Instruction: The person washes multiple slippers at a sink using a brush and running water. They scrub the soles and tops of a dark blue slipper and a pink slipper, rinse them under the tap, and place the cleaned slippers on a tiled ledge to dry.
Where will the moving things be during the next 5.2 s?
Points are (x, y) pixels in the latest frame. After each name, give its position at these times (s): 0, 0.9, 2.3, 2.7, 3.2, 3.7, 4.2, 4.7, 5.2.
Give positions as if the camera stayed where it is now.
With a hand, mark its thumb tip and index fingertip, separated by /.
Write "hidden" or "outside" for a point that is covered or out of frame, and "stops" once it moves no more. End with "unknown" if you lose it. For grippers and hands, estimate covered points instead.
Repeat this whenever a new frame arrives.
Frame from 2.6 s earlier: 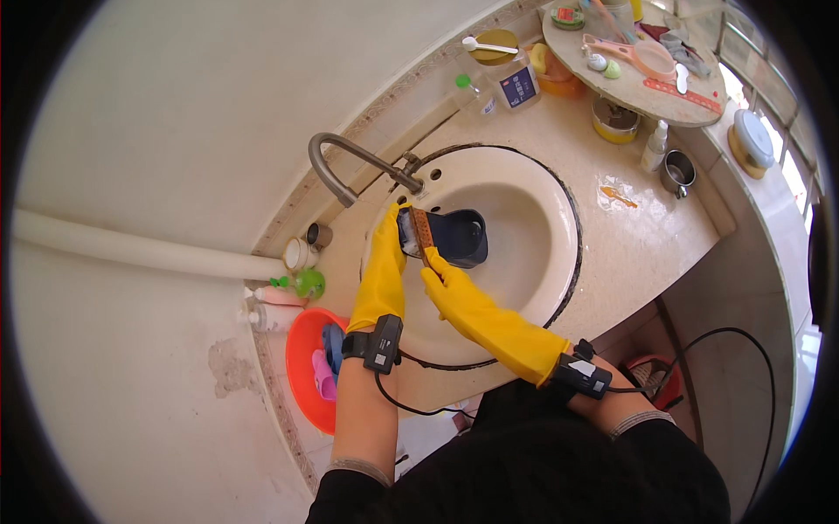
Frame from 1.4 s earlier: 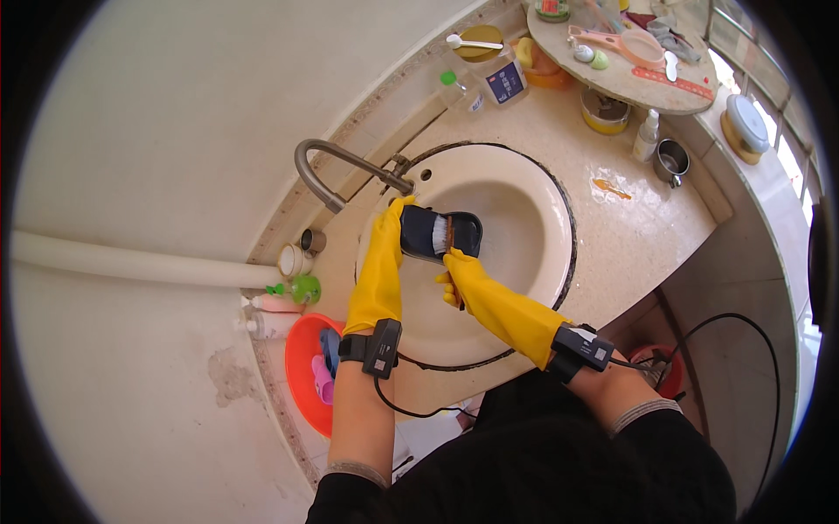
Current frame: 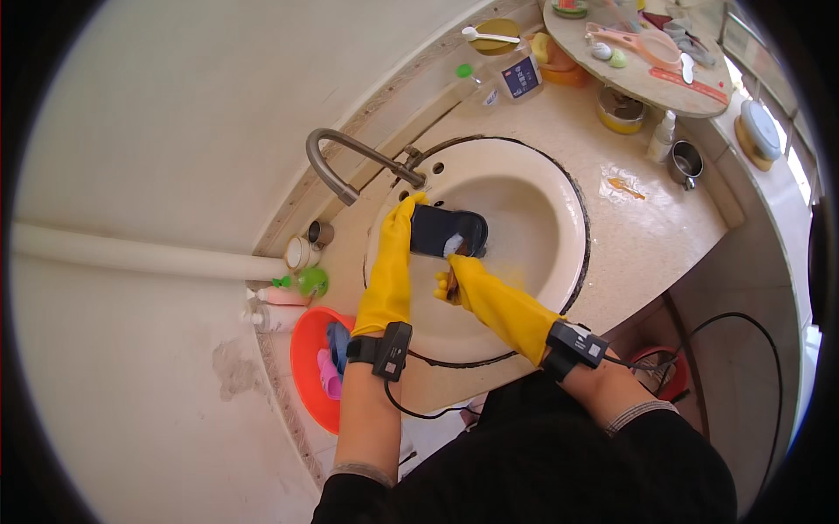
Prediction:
dark blue slipper: (440, 232) (442, 231) (453, 229) (451, 229) (441, 229) (445, 223) (442, 224) (441, 253) (438, 268)
wooden scrub brush: (455, 252) (465, 231) (446, 242) (437, 227) (488, 232) (505, 229) (489, 228) (493, 230) (450, 243)
left hand: (409, 199)/(422, 198) (410, 203)/(422, 200) (399, 198)/(413, 195) (401, 199)/(413, 198) (413, 198)/(405, 198) (414, 182)/(421, 181) (397, 187)/(406, 177) (413, 257)/(401, 244) (417, 291)/(406, 277)
right hand: (449, 250)/(445, 261) (459, 226)/(453, 238) (434, 277)/(442, 257) (428, 264)/(437, 240) (486, 261)/(492, 247) (504, 257)/(511, 242) (491, 259)/(498, 241) (493, 260)/(498, 243) (472, 268)/(467, 252)

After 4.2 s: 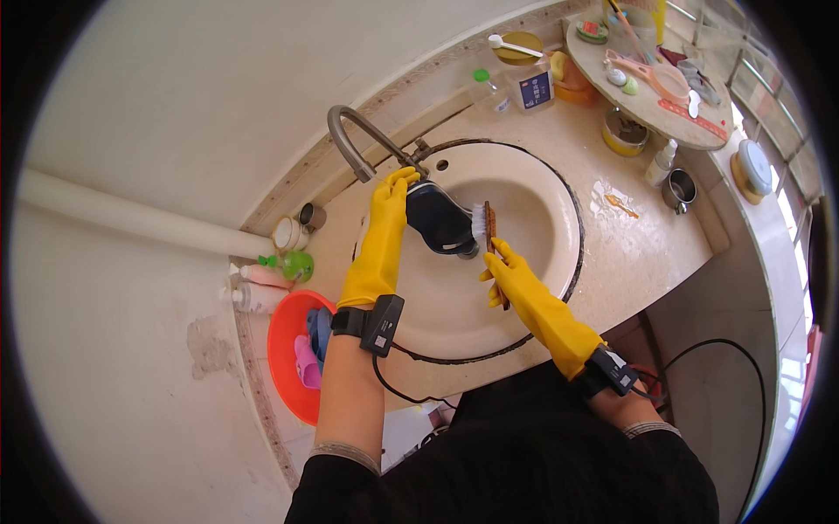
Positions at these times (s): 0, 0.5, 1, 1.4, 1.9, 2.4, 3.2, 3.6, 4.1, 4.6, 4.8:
dark blue slipper: (440, 220) (435, 248) (431, 263) (433, 258) (445, 222) (441, 217) (438, 217) (433, 241) (411, 249) (424, 252) (435, 259)
wooden scrub brush: (488, 228) (490, 231) (446, 239) (482, 232) (512, 232) (494, 242) (487, 223) (481, 222) (433, 238) (487, 223) (487, 229)
left hand: (401, 177)/(410, 169) (407, 249)/(396, 235) (407, 284)/(397, 268) (407, 266)/(396, 248) (425, 185)/(421, 176) (394, 181)/(391, 177) (402, 203)/(392, 204) (407, 248)/(392, 254) (388, 271)/(379, 279) (393, 282)/(383, 280) (409, 292)/(395, 279)
right hand: (488, 257)/(494, 242) (488, 260)/(493, 245) (466, 265)/(461, 250) (493, 255)/(493, 242) (517, 263)/(518, 245) (502, 276)/(503, 258) (481, 253)/(487, 233) (478, 255)/(483, 235) (457, 264)/(454, 248) (488, 250)/(489, 232) (495, 245)/(493, 237)

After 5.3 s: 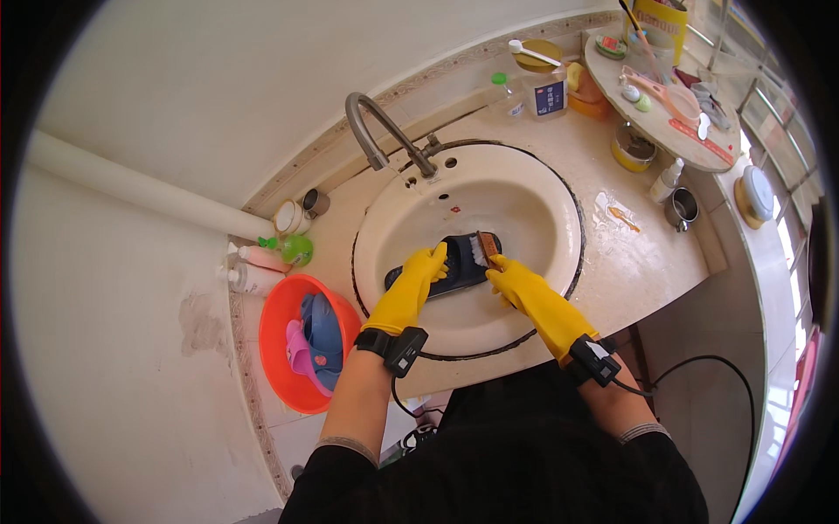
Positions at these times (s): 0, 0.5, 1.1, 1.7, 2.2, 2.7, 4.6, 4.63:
dark blue slipper: (451, 262) (449, 226) (432, 210) (451, 222) (442, 228) (440, 218) (438, 237) (438, 239)
wooden scrub brush: (486, 252) (483, 237) (480, 226) (464, 213) (483, 217) (478, 219) (421, 168) (424, 169)
left hand: (448, 248)/(444, 257) (432, 209)/(445, 213) (430, 204)/(438, 208) (421, 219)/(443, 217) (413, 224)/(426, 215) (422, 230)/(435, 210) (417, 250)/(437, 244) (417, 251)/(435, 249)
right hand: (487, 274)/(490, 260) (489, 273)/(493, 253) (485, 269)/(487, 241) (476, 261)/(472, 239) (495, 258)/(495, 232) (493, 256)/(491, 229) (435, 210)/(433, 173) (438, 209)/(435, 172)

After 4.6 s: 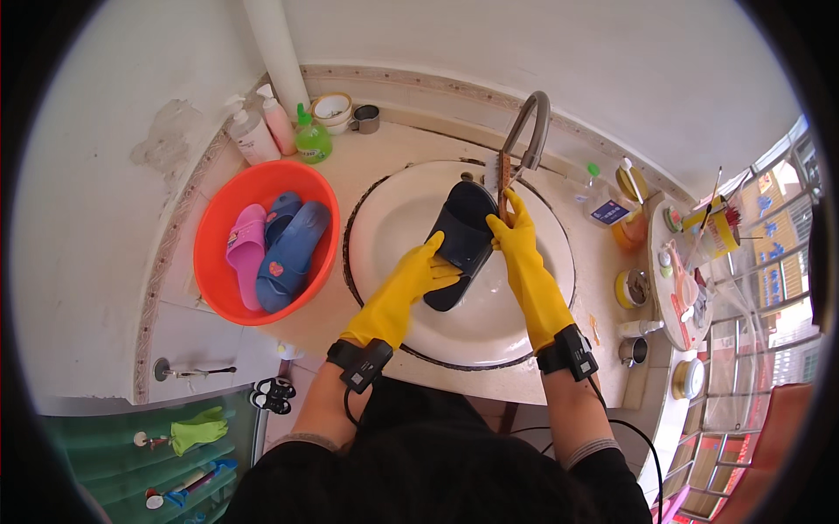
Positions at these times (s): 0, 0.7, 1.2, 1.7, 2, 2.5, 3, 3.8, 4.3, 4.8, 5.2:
dark blue slipper: (461, 240) (500, 252) (482, 247) (477, 246) (465, 239) (461, 239) (476, 241) (480, 237) (467, 237) (454, 219) (438, 200)
wooden scrub brush: (501, 181) (551, 206) (533, 240) (531, 272) (486, 284) (474, 262) (494, 220) (473, 207) (486, 258) (469, 240) (461, 230)
left hand: (436, 236)/(447, 244) (506, 220)/(506, 206) (481, 208)/(480, 193) (483, 190)/(471, 188) (466, 181)/(460, 180) (456, 187)/(449, 183) (478, 189)/(471, 187) (475, 179)/(473, 190) (459, 205)/(452, 191) (427, 182)/(417, 168) (403, 167)/(395, 155)
right hand: (486, 219)/(504, 190) (530, 245)/(551, 218) (513, 273)/(529, 253) (509, 297)/(523, 285) (476, 309)/(483, 295) (466, 274)/(471, 260) (474, 275)/(480, 260) (475, 266)/(479, 252) (475, 280)/(481, 261) (472, 275)/(474, 252) (471, 273)/(471, 253)

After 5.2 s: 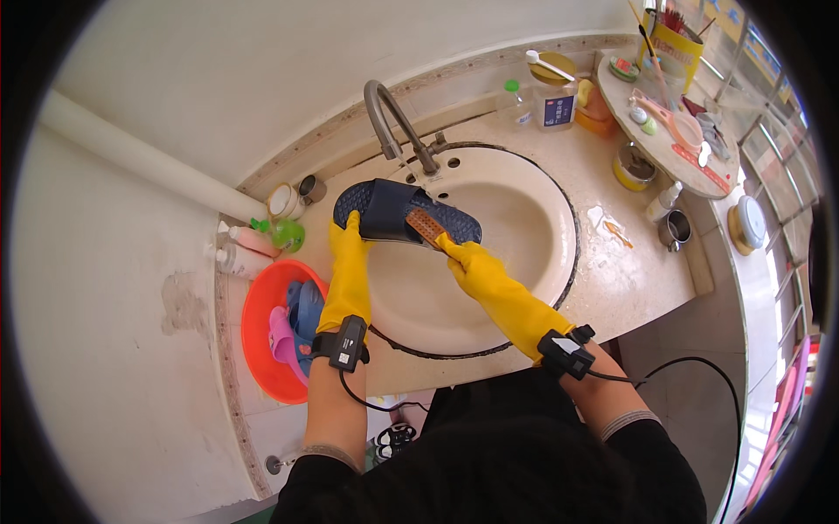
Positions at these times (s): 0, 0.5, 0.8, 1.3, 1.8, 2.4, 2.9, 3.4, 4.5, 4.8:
dark blue slipper: (401, 215) (425, 216) (460, 218) (448, 228) hidden hidden hidden hidden (440, 225) (442, 222)
wooden scrub brush: (427, 229) (499, 218) (510, 190) (485, 213) (459, 205) (446, 209) (466, 184) (466, 222) (450, 231) (471, 220)
left hand: (352, 210)/(343, 205) (383, 192)/(378, 183) (435, 186)/(438, 181) (428, 176)/(433, 181) unknown
right hand: (460, 259)/(450, 241) (505, 251)/(507, 232) (515, 225)/(516, 205) (500, 248)/(496, 226) (458, 248)/(463, 223) (444, 246)/(451, 223) (459, 223)/(468, 199) (452, 244)/(464, 226) (443, 256)/(450, 240) (456, 245)/(465, 230)

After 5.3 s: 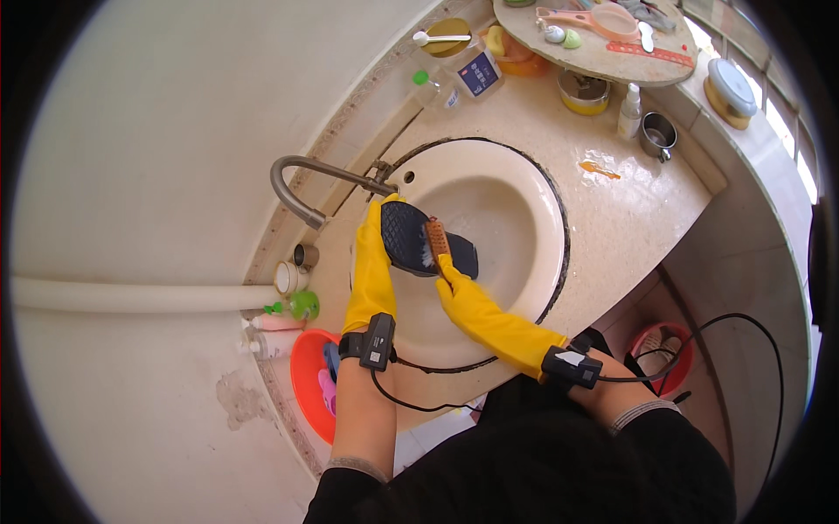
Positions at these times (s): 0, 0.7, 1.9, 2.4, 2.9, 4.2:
dark blue slipper: (419, 241) (419, 243) (387, 262) (398, 270) (396, 274) (410, 248)
wooden scrub brush: (437, 242) (459, 234) (458, 238) (456, 226) (409, 246) (490, 227)
left hand: (374, 202)/(396, 195) (401, 205)/(402, 196) (339, 271)/(344, 261) (348, 275)/(355, 253) (358, 277)/(360, 253) (366, 232)/(363, 219)
right hand: (439, 280)/(444, 253) (455, 256)/(461, 243) (462, 270)/(463, 249) (459, 257)/(464, 240) (427, 284)/(422, 262) (505, 257)/(502, 231)

